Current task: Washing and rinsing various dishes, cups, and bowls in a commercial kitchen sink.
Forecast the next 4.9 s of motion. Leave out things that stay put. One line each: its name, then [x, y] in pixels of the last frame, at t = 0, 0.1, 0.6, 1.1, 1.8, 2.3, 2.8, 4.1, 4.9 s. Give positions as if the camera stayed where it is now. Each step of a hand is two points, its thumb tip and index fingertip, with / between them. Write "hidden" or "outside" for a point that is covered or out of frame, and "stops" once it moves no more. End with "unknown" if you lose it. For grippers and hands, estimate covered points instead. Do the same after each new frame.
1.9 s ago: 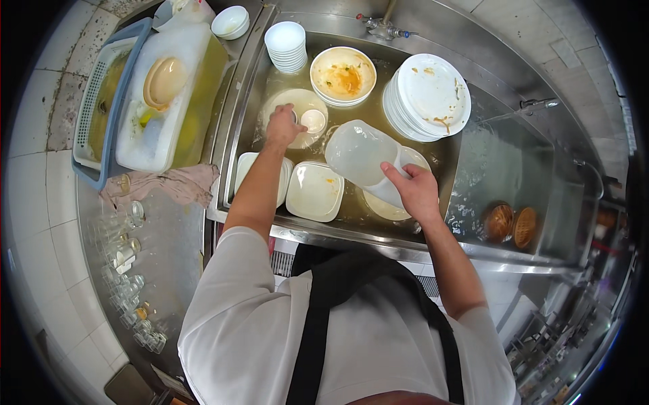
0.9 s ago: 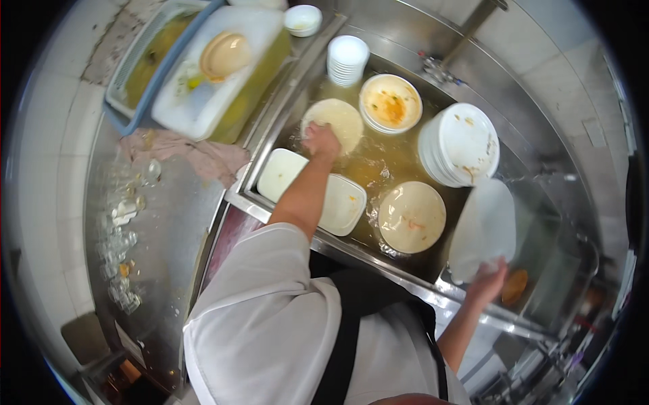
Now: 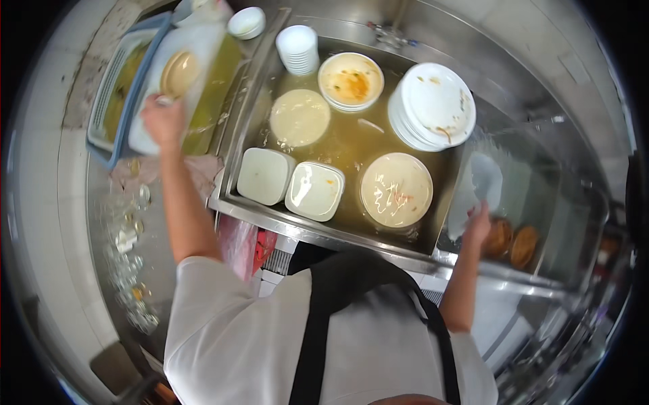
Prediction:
translucent plastic jug scoop: [477, 192] [477, 191] [481, 215] [471, 219] [476, 220] [469, 205] [481, 210] [376, 146] [359, 132]
stack of small white sauce cups: hidden hidden hidden hidden hidden [307, 124] [297, 121] [300, 102] [298, 103]
left hand: [182, 100]/[160, 94] [172, 100]/[150, 95] [347, 153]/[347, 150] [343, 161]/[341, 157] [350, 162]/[352, 156] [312, 122]/[311, 117] [306, 119]/[296, 100] [305, 110]/[301, 89] [299, 115]/[296, 90]
right hand: [481, 201]/[475, 203] [480, 194]/[470, 203] [458, 206]/[459, 220] [442, 219]/[446, 225] [457, 212]/[450, 218] [468, 215]/[463, 216] [485, 243]/[486, 235] [403, 161]/[397, 173] [375, 143]/[382, 161]

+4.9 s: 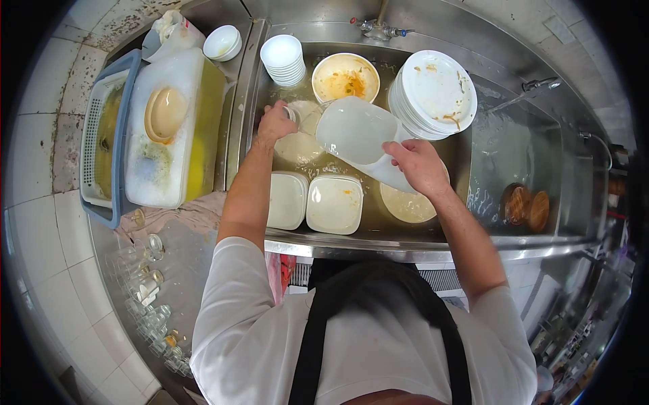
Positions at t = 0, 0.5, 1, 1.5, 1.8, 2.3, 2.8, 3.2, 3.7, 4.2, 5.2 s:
translucent plastic jug scoop: [367, 140] [368, 138] [374, 133] [378, 116] [378, 98] [424, 128] [489, 160] [498, 178] [495, 177] [408, 171] [382, 107]
stack of small white sauce cups: [289, 117] [285, 122] [288, 120] [291, 118] [292, 117] [293, 117] [290, 120] [274, 119] [314, 139] [330, 143] [288, 119]
left hand: [293, 130]/[283, 105] [294, 128]/[283, 108] [296, 122]/[285, 106] [301, 106]/[277, 107] [305, 120]/[283, 109] [299, 128]/[285, 104] [297, 126]/[285, 109] [258, 102]/[265, 91] [302, 129]/[313, 121] [321, 132]/[331, 126] [303, 130]/[284, 113]
right hand: [388, 148]/[396, 163] [383, 141]/[397, 158] [367, 135]/[391, 149] [342, 133]/[372, 131] [331, 134]/[358, 126] [405, 147]/[429, 150] [488, 179]/[499, 189] [479, 175]/[487, 182] [514, 202]/[511, 197] [443, 180]/[444, 192] [367, 140]/[393, 122]

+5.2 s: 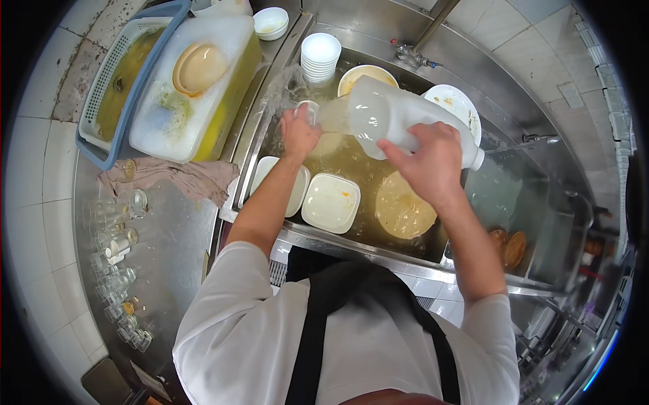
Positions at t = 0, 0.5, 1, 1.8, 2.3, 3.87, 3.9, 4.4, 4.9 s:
translucent plastic jug scoop: [408, 122] [448, 156] [498, 205] [491, 221] [488, 216] [495, 202] stops
stack of small white sauce cups: [306, 113] [304, 114] [226, 83] hidden hidden hidden hidden hidden hidden
small white dish: hidden hidden hidden hidden hidden [187, 106] [184, 107] [201, 100] hidden
left hand: [317, 127]/[304, 106] [316, 122]/[305, 99] [237, 92]/[219, 63] [363, 159]/[365, 153] [355, 164]/[350, 160] [196, 104]/[185, 101] [194, 107]/[184, 104] [279, 137]/[282, 123] [363, 153]/[363, 149]
right hand: [390, 146]/[415, 136] [453, 184]/[465, 186] [500, 215]/[498, 225] [462, 222]/[468, 230] [458, 226]/[462, 237] [352, 173]/[356, 167] [350, 172]/[354, 168] [372, 152]/[367, 152] [376, 145]/[358, 150]

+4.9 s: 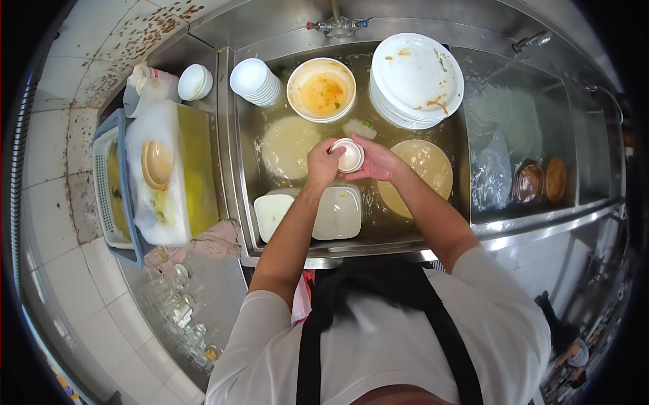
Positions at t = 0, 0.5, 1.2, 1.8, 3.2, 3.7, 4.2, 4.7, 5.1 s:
small white nested bowls: [347, 155] [354, 144] [341, 147] [350, 141] [278, 138] [154, 216] [170, 206] stops
left hand: [345, 150]/[344, 144] [361, 149]/[350, 132] [327, 139]/[341, 133] [338, 147]/[341, 143] [271, 158]/[261, 143] [156, 214]/[150, 218] [271, 156]/[268, 153] [316, 161]/[315, 161] [325, 156]/[325, 157]
right hand: [352, 137]/[338, 150] [353, 131]/[345, 132] [341, 154]/[337, 136] [359, 141]/[351, 127] [347, 159]/[349, 150] [344, 142]/[346, 137] [350, 142]/[354, 140] [346, 144]/[348, 141] [342, 148]/[344, 143]

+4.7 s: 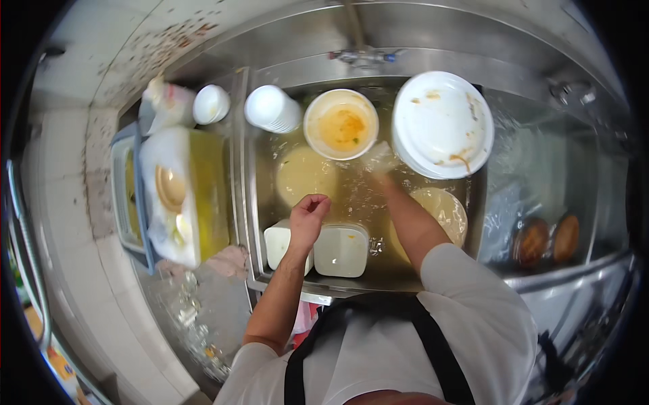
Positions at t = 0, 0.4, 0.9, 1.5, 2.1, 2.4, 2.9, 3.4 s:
small white bowls and sauce cups: hidden hidden [364, 184] [357, 185] [350, 182] [356, 183] [360, 179] [163, 186]
left hand: [327, 202]/[327, 201] [338, 196]/[338, 195] [356, 187]/[354, 174] [329, 184]/[324, 179] [326, 186]/[329, 177] [349, 181]/[345, 177] [357, 179]/[351, 170] [166, 184]/[167, 182]
right hand: [365, 174]/[368, 169] [361, 176]/[363, 171] [371, 171]/[362, 166] [373, 182]/[364, 173] [367, 161]/[358, 165] [373, 187]/[361, 171] [370, 163]/[358, 163] [365, 165]/[364, 167]

